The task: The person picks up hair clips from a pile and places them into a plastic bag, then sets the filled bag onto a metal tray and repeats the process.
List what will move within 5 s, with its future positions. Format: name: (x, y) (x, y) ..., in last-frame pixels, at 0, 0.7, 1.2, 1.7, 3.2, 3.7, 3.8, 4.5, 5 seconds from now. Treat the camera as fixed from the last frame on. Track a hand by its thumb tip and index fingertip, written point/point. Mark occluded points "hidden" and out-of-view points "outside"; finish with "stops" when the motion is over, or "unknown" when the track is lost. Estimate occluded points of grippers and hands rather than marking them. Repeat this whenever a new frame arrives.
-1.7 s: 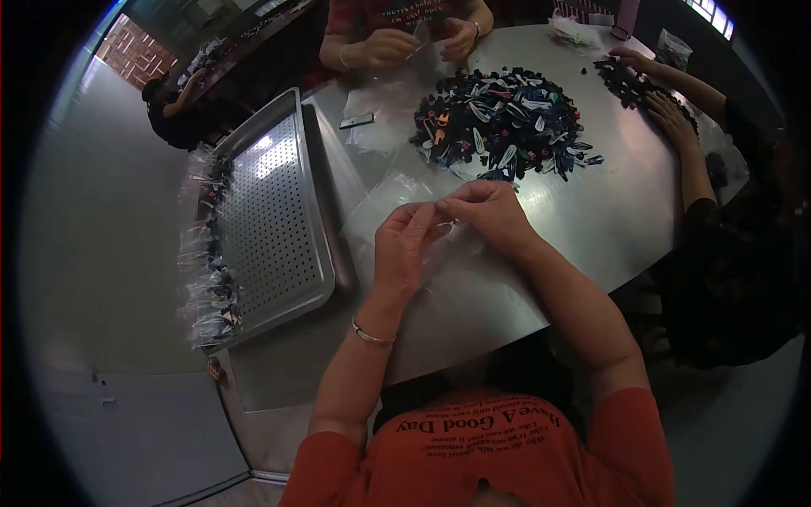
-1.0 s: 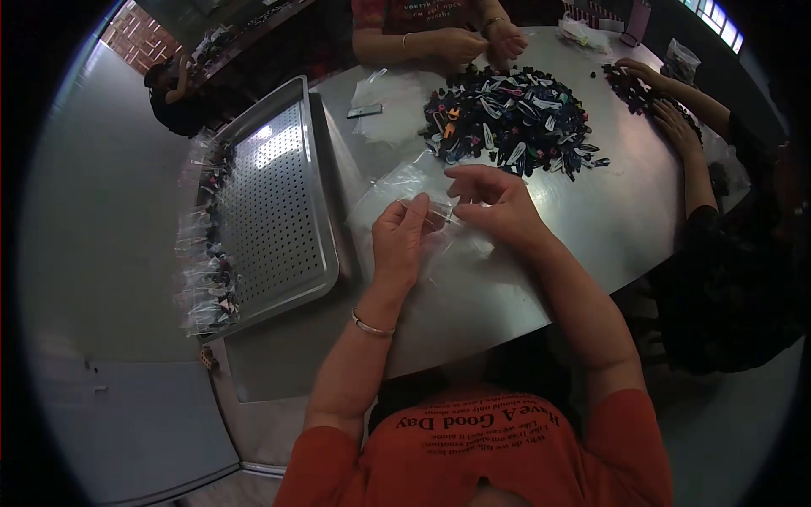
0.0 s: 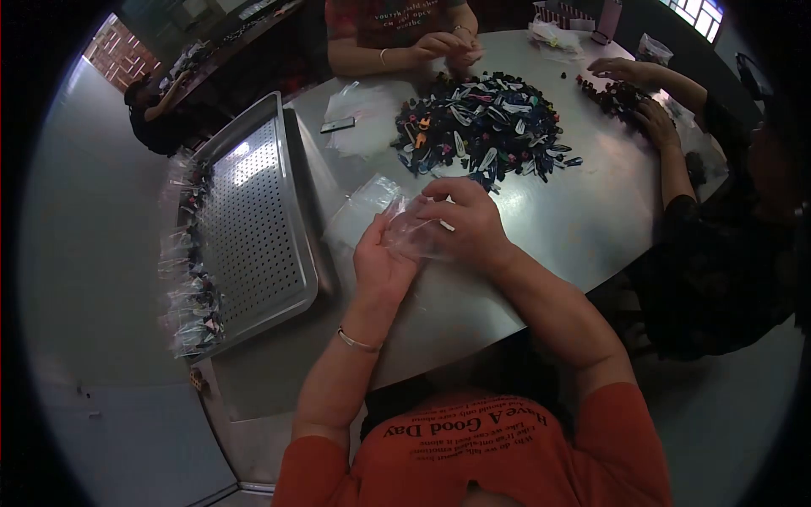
small clear plastic bag: (416, 233) (410, 239) (394, 233) stops
dark blue hair clip: hidden hidden hidden (477, 187) (387, 220) stops
gray snap hair clip: hidden hidden hidden hidden hidden (480, 178) (444, 204) (377, 226) (381, 228)
left hand: (379, 211)/(404, 195) (379, 211)/(405, 204) (358, 211)/(384, 205) (356, 208)/(386, 205) (354, 216)/(384, 207) stops
right hand: (429, 224)/(428, 214) (419, 227)/(425, 224) (486, 169)/(489, 160) (480, 193)/(484, 179) (410, 231)/(407, 222) (482, 175)/(483, 169) (462, 208)/(466, 205) (469, 205)/(471, 195) (472, 177)/(473, 170)

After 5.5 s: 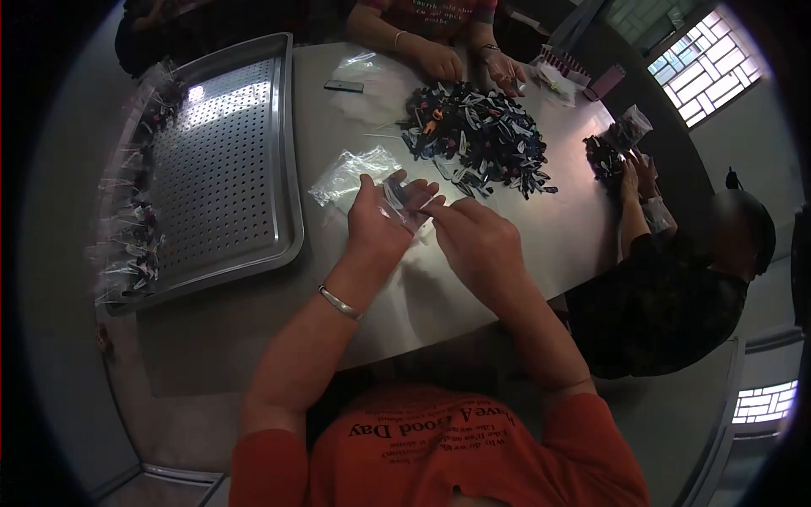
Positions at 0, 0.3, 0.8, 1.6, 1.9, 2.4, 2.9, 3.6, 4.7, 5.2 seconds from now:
small clear plastic bag: (403, 204) (394, 202) (392, 195) (393, 198) (393, 198) (392, 194) (384, 193) (387, 193) (430, 217) (422, 208)
dark snap hair clip: (422, 212) (394, 211) (385, 199) (385, 199) (385, 198) (382, 196) hidden hidden hidden hidden
small pink and black hair clip: hidden hidden hidden hidden (452, 152) (450, 152) (396, 192) (367, 185) hidden hidden
left hand: (362, 175)/(403, 174) (361, 173)/(407, 172) (354, 173)/(397, 170) (355, 172)/(396, 171) (355, 172)/(395, 170) (349, 175)/(389, 170) (347, 176)/(393, 170) (352, 171)/(391, 168) (437, 207)/(438, 193) (411, 178)/(429, 191)
right hand: (440, 224)/(437, 210) (410, 220)/(411, 211) (459, 157)/(458, 142) (456, 158)/(454, 148) (455, 161)/(453, 151) (456, 159)/(450, 153) (406, 200)/(403, 184) (480, 162)/(480, 161) (450, 163)/(444, 130) (448, 182)/(443, 178)

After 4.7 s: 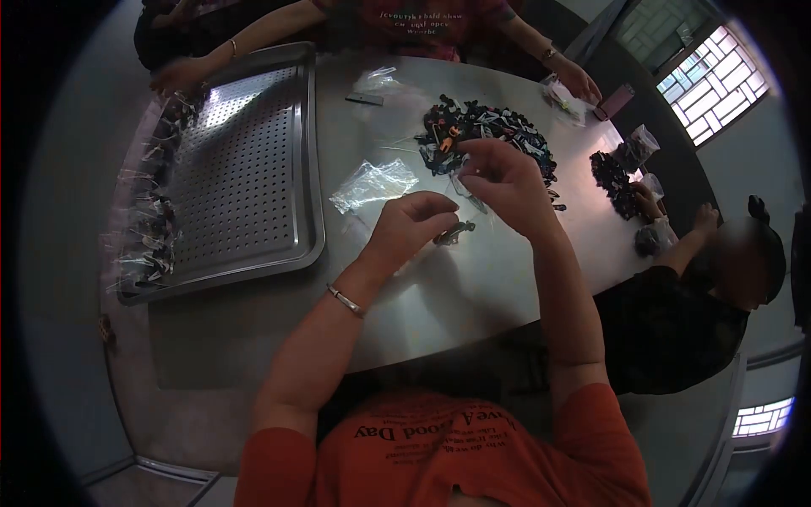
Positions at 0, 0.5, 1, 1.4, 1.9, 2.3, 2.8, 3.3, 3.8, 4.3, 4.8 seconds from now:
small clear plastic bag: (446, 229) (439, 221) (429, 214) (248, 185) (152, 210) hidden hidden hidden hidden hidden hidden
small clear plastic bag: hidden hidden hidden hidden hidden hidden (397, 227) (392, 212) (424, 218) (442, 219) (437, 210)
left hand: (453, 220)/(454, 207) (430, 191)/(446, 205) (429, 192)/(423, 192) (236, 165)/(234, 169) (144, 177)/(140, 182) (155, 166)/(140, 150) (398, 216)/(386, 210) (389, 197)/(383, 194) (426, 185)/(412, 168) (430, 195)/(434, 202) (432, 198)/(429, 210)
right hand: (467, 179)/(463, 148) (464, 197)/(459, 193) (469, 192)/(460, 193) (471, 195)/(470, 197) (449, 211)/(449, 210) (419, 227)/(420, 202) (425, 217)/(427, 206) (430, 213)/(433, 202) (439, 196)/(433, 197) (449, 192)/(447, 197) (451, 204)/(453, 171)

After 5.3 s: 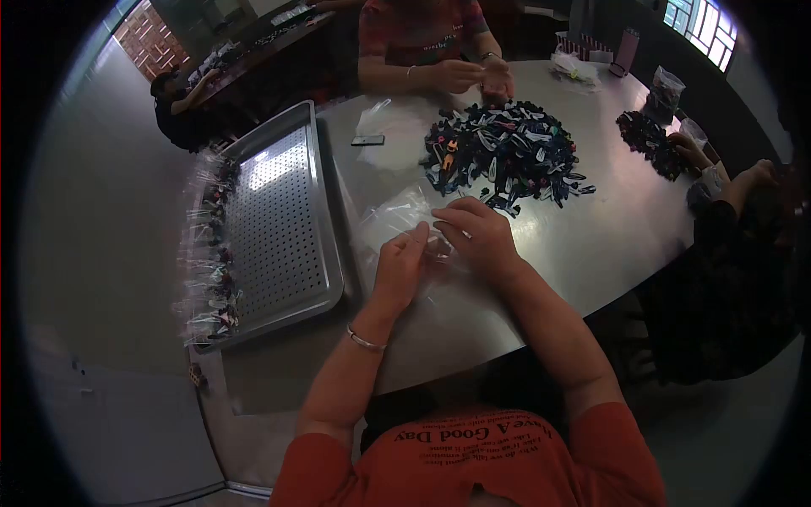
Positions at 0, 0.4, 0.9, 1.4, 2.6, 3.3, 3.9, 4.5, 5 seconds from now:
small clear plastic bag: (437, 246) (425, 245) (432, 246) (425, 245) (406, 242) (404, 241) (404, 240) (410, 242) (400, 238)
olive gray hair clip: hidden hidden hidden hidden (482, 203) (471, 207) (463, 212) (410, 253) (402, 232)
left hand: (426, 227)/(441, 239) (403, 219)/(416, 231) (422, 226)/(439, 239) (396, 221)/(418, 209) (377, 215)/(398, 217) (379, 213)/(394, 218) (376, 212)/(392, 216) (372, 215)/(404, 216) (361, 217)/(394, 213)
right hand: (442, 224)/(439, 212) (445, 231)/(435, 211) (448, 226)/(437, 211) (432, 234)/(432, 225) (488, 213)/(492, 194) (485, 205)/(484, 199) (475, 208)/(473, 204) (427, 253)/(420, 249) (464, 211)/(464, 199)

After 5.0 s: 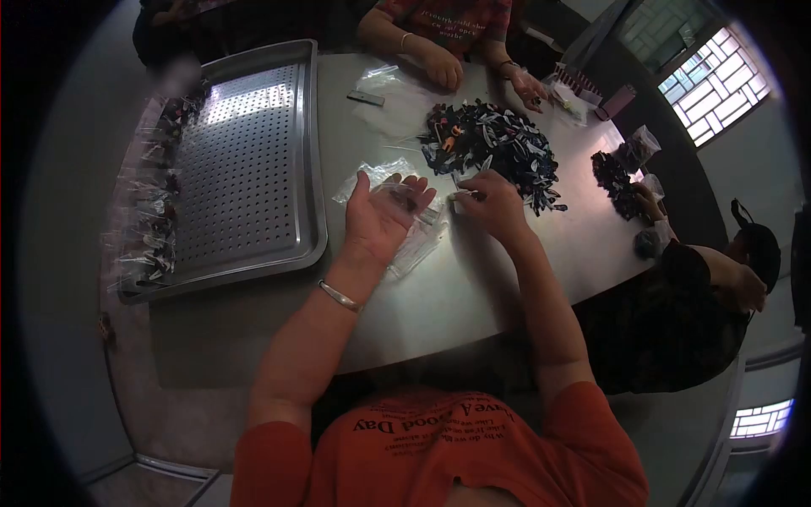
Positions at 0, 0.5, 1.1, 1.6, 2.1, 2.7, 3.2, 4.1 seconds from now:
light gray snap hair clip: (464, 194) (480, 171) (402, 208) (398, 209) (401, 209) (398, 210) (403, 212) hidden
navy snap hair clip: hidden hidden (486, 206) (486, 206) (485, 202) (490, 194) (454, 213) hidden
left hand: (359, 172)/(399, 177) (363, 170)/(403, 178) (370, 174)/(418, 177) (365, 176)/(410, 176) (367, 176)/(413, 177) (367, 175)/(410, 178) (371, 178)/(414, 182) (356, 172)/(396, 173)
right hand: (464, 195)/(466, 184) (478, 180)/(480, 178) (424, 231)/(418, 225) (499, 216)/(500, 204) (492, 207)/(490, 201) (499, 194)/(495, 186) (470, 216)/(474, 205) (423, 367)/(424, 362)

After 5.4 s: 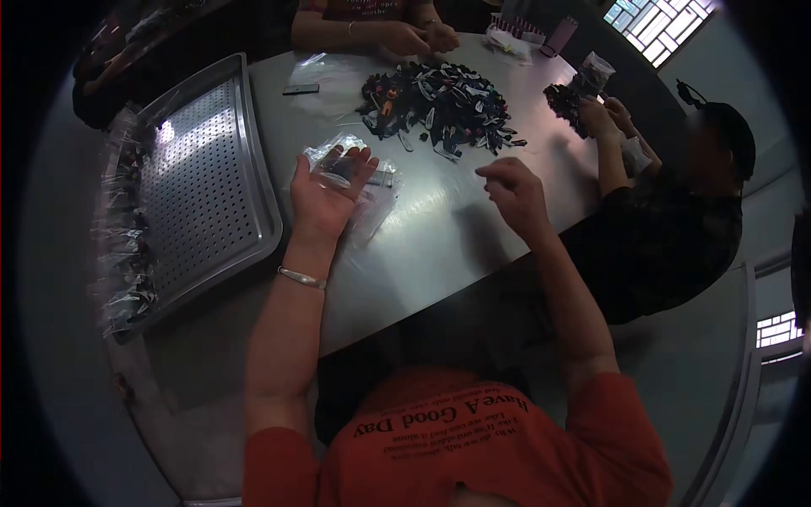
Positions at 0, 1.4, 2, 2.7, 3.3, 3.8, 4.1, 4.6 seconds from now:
small clear plastic bag: (338, 172) (338, 172) (336, 171) (336, 173) (322, 166) (339, 169) stops
left hand: (298, 156)/(343, 150) (299, 155)/(340, 150) (292, 160)/(336, 150) (294, 165)/(341, 148) (282, 162)/(333, 141) (297, 155)/(348, 148) stops
right hand: (489, 183)/(480, 173) (442, 130)/(440, 122) (418, 140)/(420, 140) (350, 173)/(342, 159) (410, 107)/(406, 104) (445, 138)/(444, 129) (439, 127)/(439, 122) (364, 149)/(368, 135)

